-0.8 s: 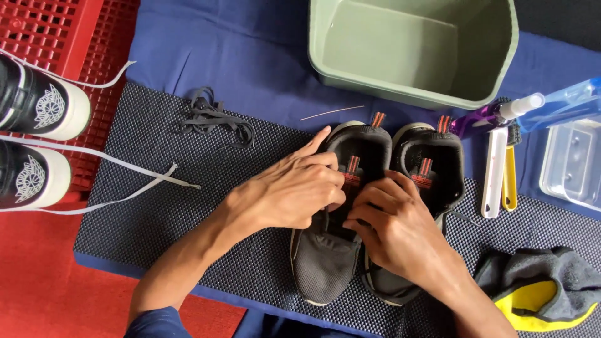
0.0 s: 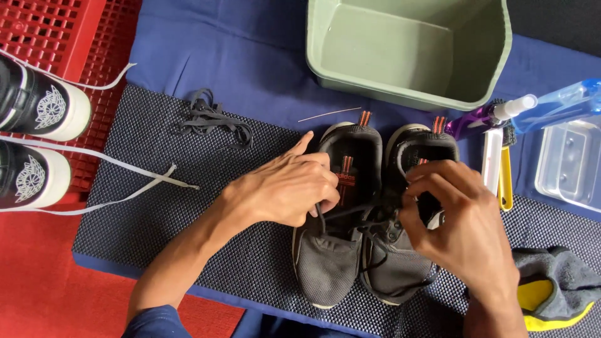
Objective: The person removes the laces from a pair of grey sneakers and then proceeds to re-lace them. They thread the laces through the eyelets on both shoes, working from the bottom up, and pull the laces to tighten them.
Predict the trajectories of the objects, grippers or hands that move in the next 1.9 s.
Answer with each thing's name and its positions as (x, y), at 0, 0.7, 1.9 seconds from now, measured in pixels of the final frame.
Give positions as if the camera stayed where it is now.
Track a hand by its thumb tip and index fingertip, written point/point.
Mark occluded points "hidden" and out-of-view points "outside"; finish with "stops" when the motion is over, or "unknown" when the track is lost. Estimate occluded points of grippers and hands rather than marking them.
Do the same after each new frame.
black shoelace: (364, 212) (324, 225) (326, 226)
right hand: (409, 199)/(408, 197) (330, 224)/(336, 212) (335, 235)/(336, 208)

